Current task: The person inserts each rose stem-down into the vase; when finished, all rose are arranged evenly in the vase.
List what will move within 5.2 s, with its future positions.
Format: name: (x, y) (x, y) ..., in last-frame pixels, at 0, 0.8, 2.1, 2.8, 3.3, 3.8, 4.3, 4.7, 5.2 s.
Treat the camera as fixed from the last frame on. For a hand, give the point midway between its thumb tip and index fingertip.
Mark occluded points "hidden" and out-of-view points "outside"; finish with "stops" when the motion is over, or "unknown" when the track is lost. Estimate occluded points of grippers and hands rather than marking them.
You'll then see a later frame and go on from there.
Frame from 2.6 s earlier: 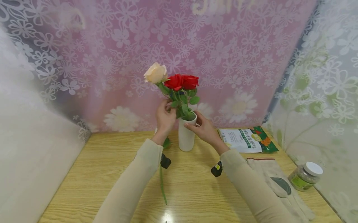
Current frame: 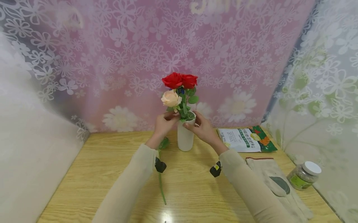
white rose: (162, 146) (162, 146) (159, 149) (156, 139) (148, 127) (137, 113) (122, 95) (117, 92) (121, 88)
left hand: (182, 114) (161, 139) (163, 155) (159, 146) (154, 135) (147, 121) (140, 104) (136, 97) (141, 94)

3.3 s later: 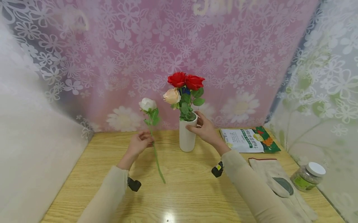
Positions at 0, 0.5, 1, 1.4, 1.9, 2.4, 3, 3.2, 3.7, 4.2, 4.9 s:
white rose: (151, 126) (140, 112) (126, 94) (121, 92) (125, 88) (140, 90) (148, 89) (143, 84) (153, 88) (167, 92) (179, 99)
left hand: (156, 135) (150, 120) (143, 104) (139, 97) (145, 94) (159, 97) (164, 95) (161, 92) (169, 95) (178, 101) (186, 112)

